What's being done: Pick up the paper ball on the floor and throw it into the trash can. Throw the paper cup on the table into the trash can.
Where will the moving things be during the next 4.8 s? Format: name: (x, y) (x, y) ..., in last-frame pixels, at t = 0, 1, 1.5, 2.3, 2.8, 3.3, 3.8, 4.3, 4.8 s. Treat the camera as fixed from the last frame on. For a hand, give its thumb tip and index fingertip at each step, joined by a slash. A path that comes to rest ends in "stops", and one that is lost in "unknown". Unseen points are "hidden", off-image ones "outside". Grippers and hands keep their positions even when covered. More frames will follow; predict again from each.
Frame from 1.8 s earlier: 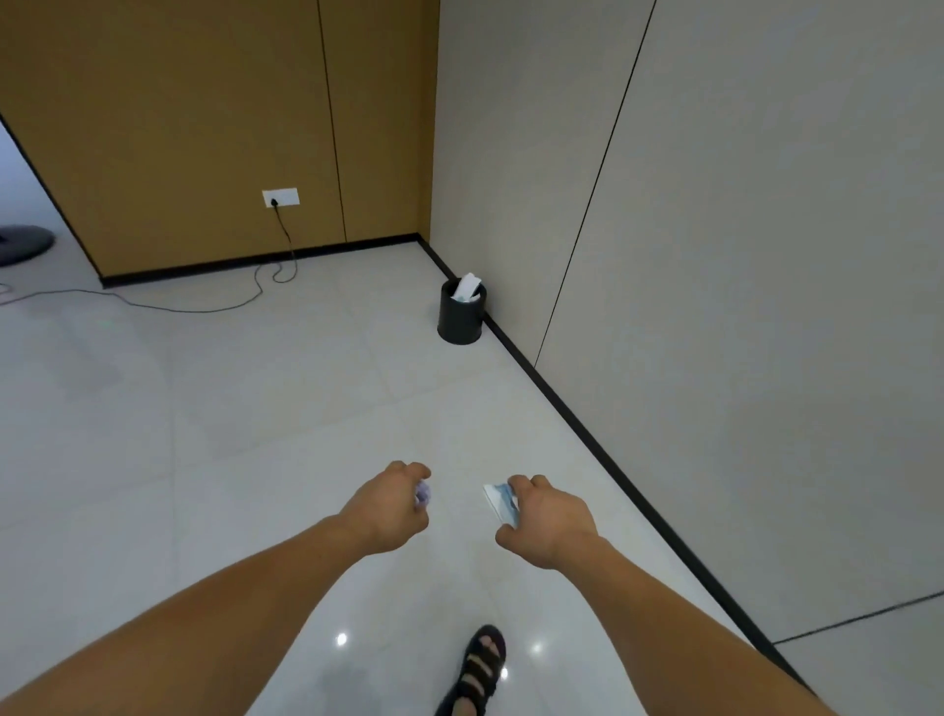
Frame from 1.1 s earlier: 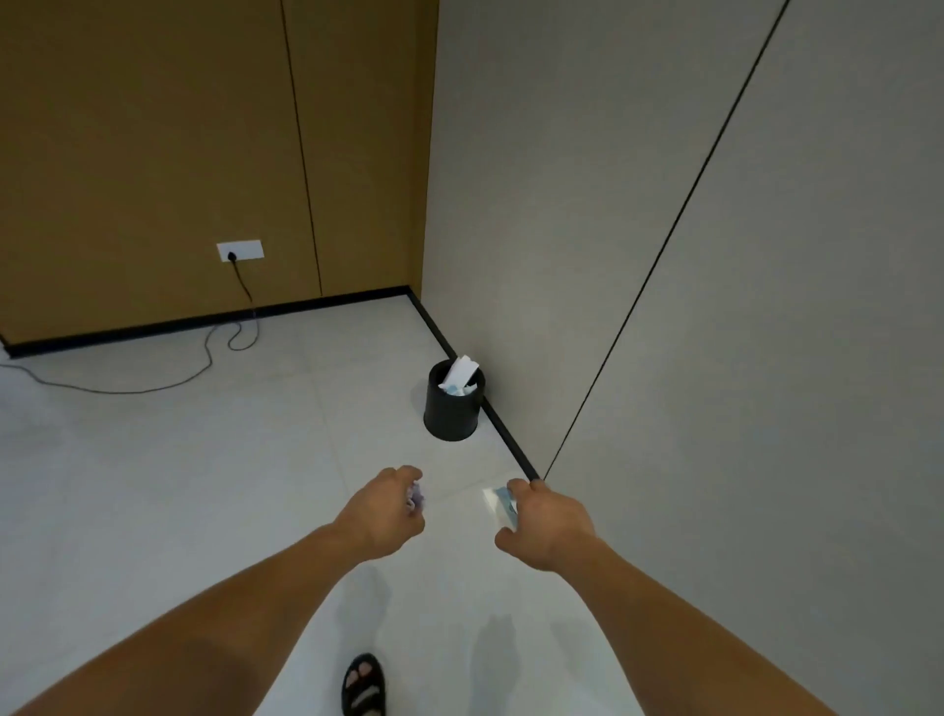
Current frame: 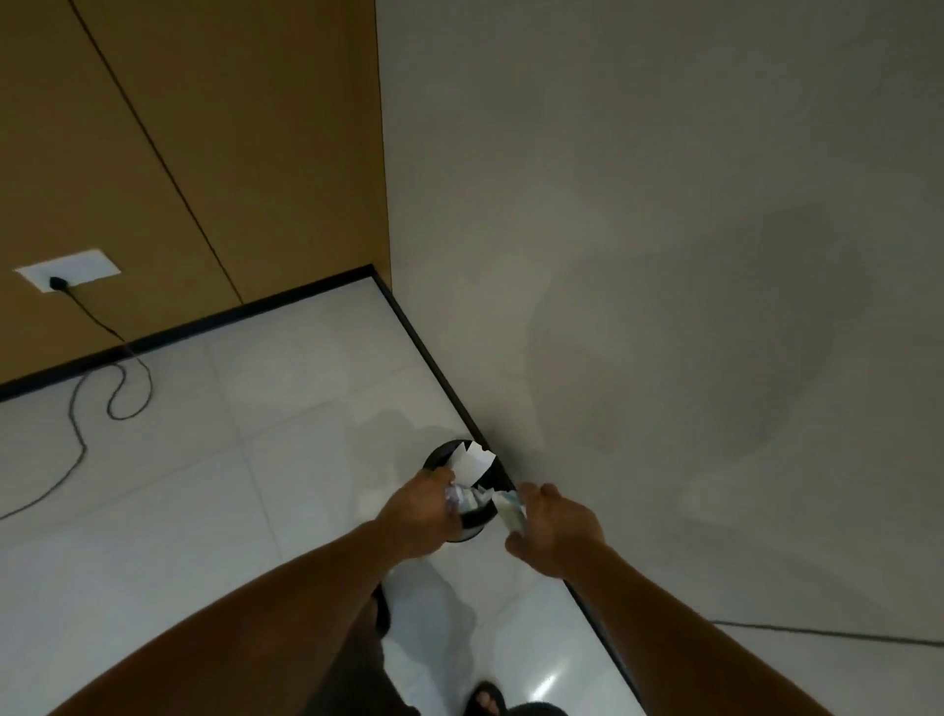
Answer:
crumpled white-purple paper ball: (454, 497) (446, 474) hidden hidden hidden hidden hidden hidden hidden
crumpled blue-white paper: (509, 509) (471, 492) stops
left hand: (457, 508)/(452, 492) (452, 459)/(442, 438) (479, 406)/(490, 377) outside unknown
right hand: (502, 535)/(517, 491) (467, 473)/(480, 457) (510, 432)/(547, 412) outside unknown

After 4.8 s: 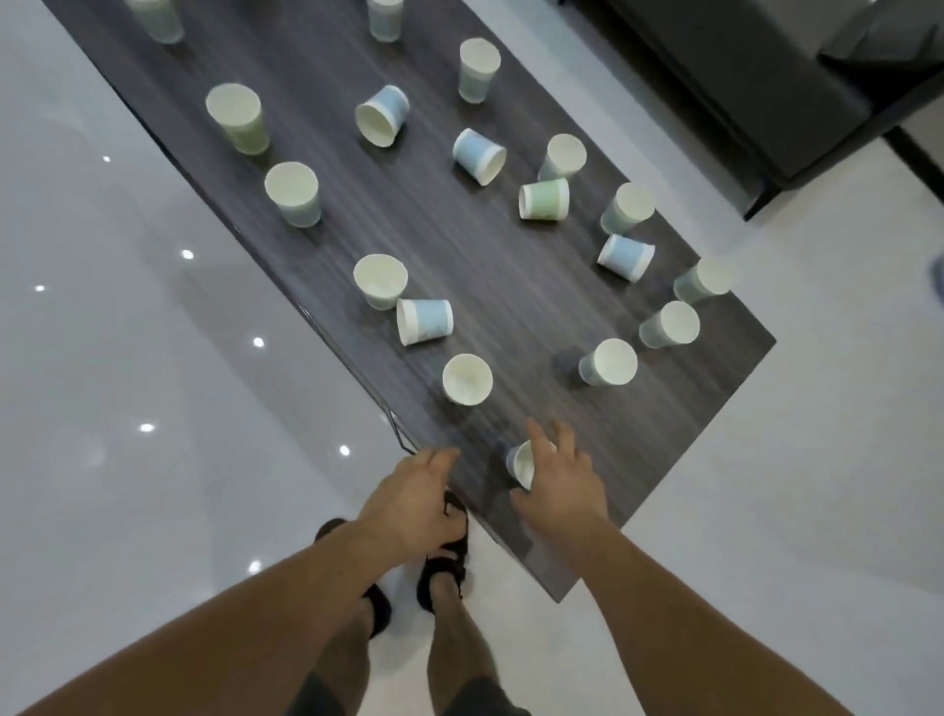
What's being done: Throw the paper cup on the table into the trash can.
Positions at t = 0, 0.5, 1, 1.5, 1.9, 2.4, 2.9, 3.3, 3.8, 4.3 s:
blue-white paper cup: (524, 464) (455, 447) (340, 500) (159, 699) outside hidden hidden hidden hidden hidden
green-white paper cup: (466, 381) (466, 381) (452, 404) (267, 551) outside hidden hidden hidden hidden hidden
left hand: (462, 508)/(460, 445) (468, 489)/(462, 426) (363, 524)/(328, 480) outside/(50, 700) outside unknown
right hand: (514, 491)/(530, 422) (431, 451)/(454, 397) (451, 421)/(445, 373) (271, 584)/(219, 507) outside unknown

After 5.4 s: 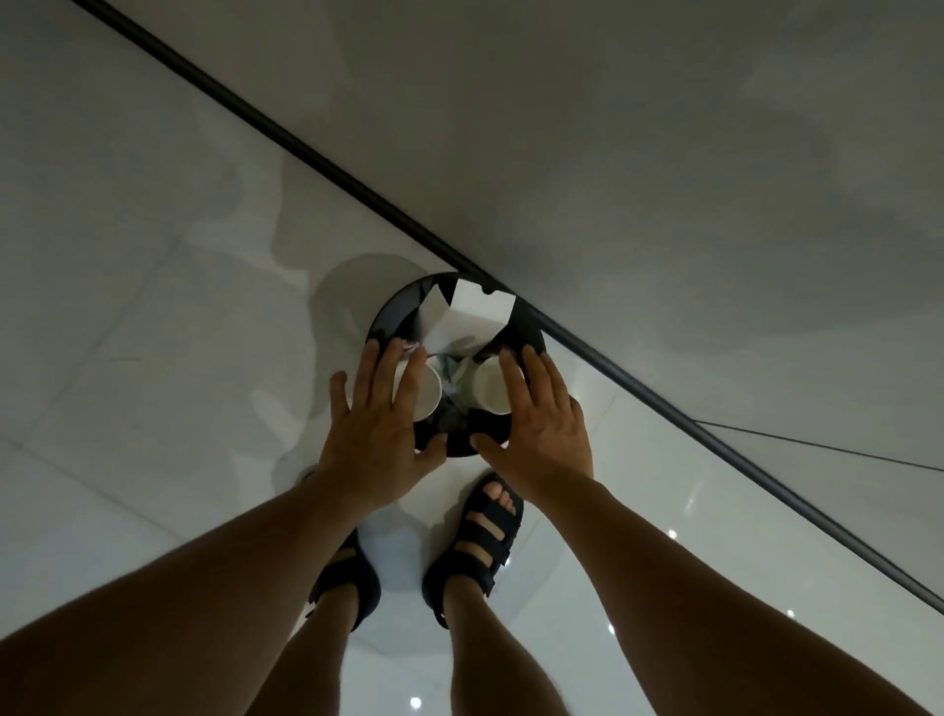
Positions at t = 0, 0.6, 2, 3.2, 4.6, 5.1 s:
left hand: (445, 437)/(415, 353) (525, 664)/(477, 408) unknown
right hand: (470, 434)/(508, 350) (631, 624)/(752, 425) unknown

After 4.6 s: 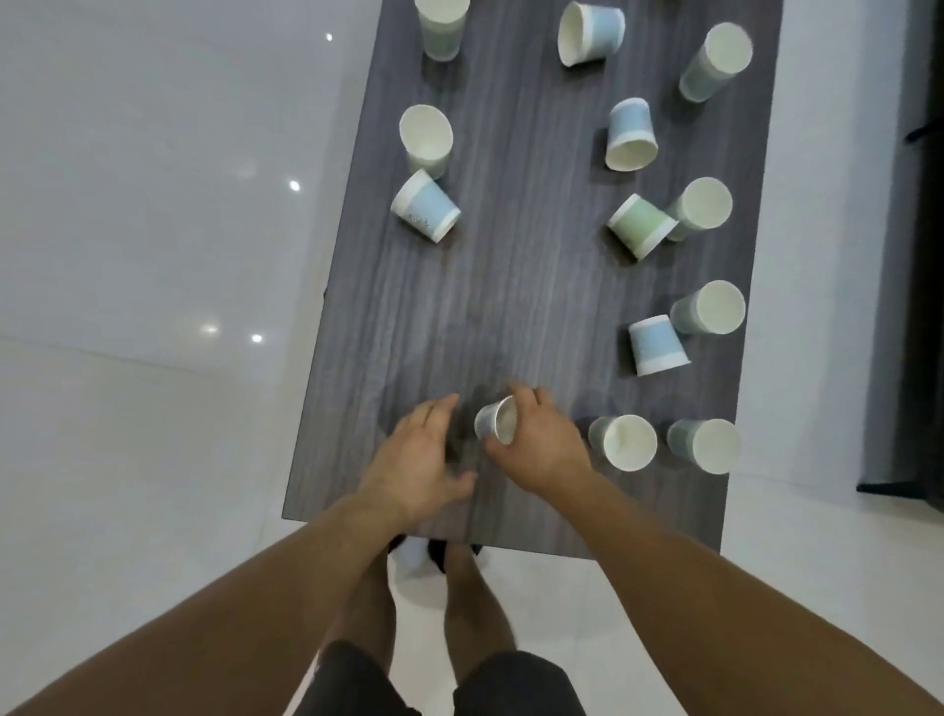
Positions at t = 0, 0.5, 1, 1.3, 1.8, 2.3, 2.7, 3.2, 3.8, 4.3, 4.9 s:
blue-white paper cup: (497, 421) (464, 463) (381, 538) (95, 702) outside hidden hidden hidden hidden outside outside
blue-white paper cup: (624, 441) (608, 435) (516, 479) (299, 582) outside hidden hidden hidden hidden outside outside
left hand: (478, 471)/(453, 389) (477, 497)/(461, 409) (405, 570)/(374, 488) outside/(71, 611) outside unknown
right hand: (489, 436)/(510, 381) (587, 441)/(619, 380) (509, 509)/(520, 440) (271, 651)/(275, 538) outside unknown

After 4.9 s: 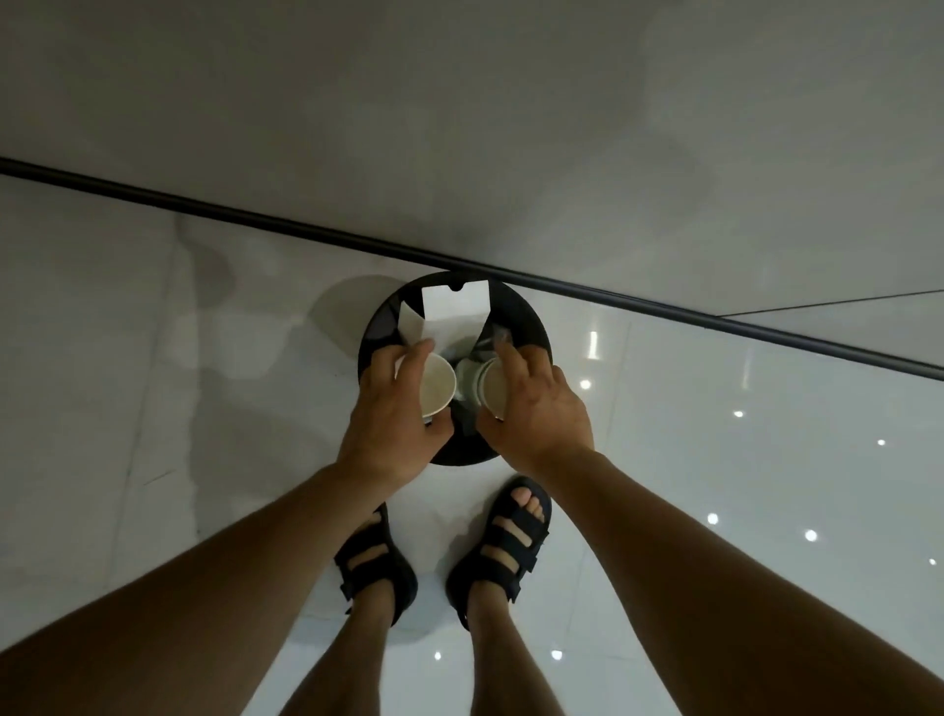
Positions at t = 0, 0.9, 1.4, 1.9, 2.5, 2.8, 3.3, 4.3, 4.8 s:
left hand: (447, 414)/(428, 341) (464, 437)/(417, 324) unknown
right hand: (473, 409)/(501, 337) (516, 463)/(558, 348) unknown

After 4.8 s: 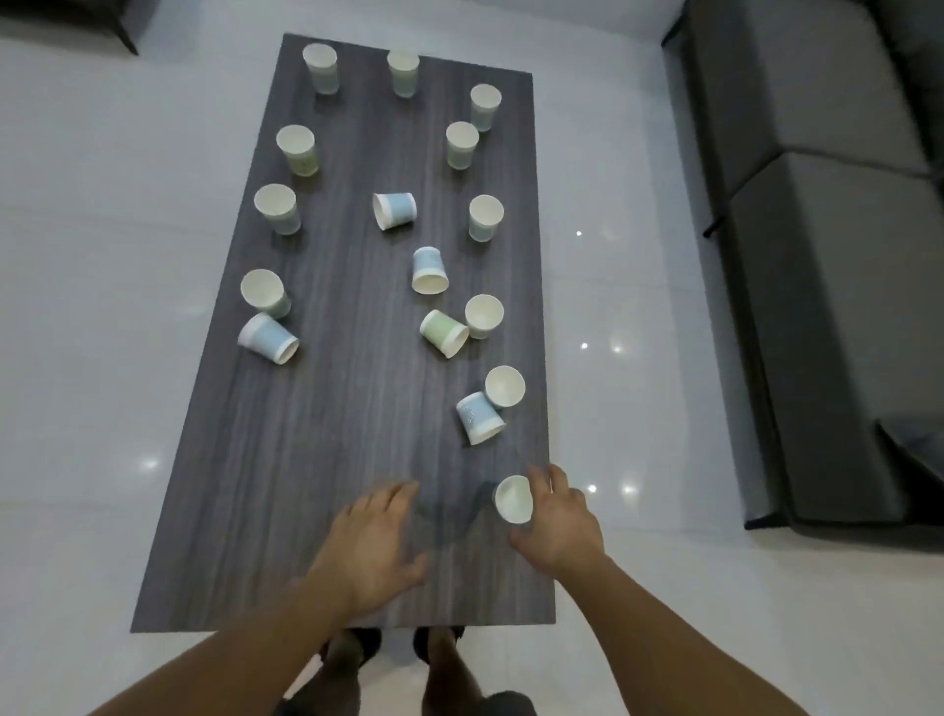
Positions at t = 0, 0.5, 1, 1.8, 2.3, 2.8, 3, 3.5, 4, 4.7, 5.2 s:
pale white paper cup: (513, 499) (461, 489) (393, 520) (211, 640) outside outside hidden hidden hidden hidden outside
blue-banded paper cup: (479, 418) (479, 418) (479, 418) (298, 560) outside outside hidden hidden hidden hidden outside
left hand: (431, 555)/(414, 473) (462, 531)/(441, 457) (402, 535)/(375, 479) (205, 691)/(139, 634) outside unknown
right hand: (507, 526)/(529, 463) (438, 492)/(455, 441) (466, 451)/(506, 428) (299, 589)/(290, 511) outside unknown

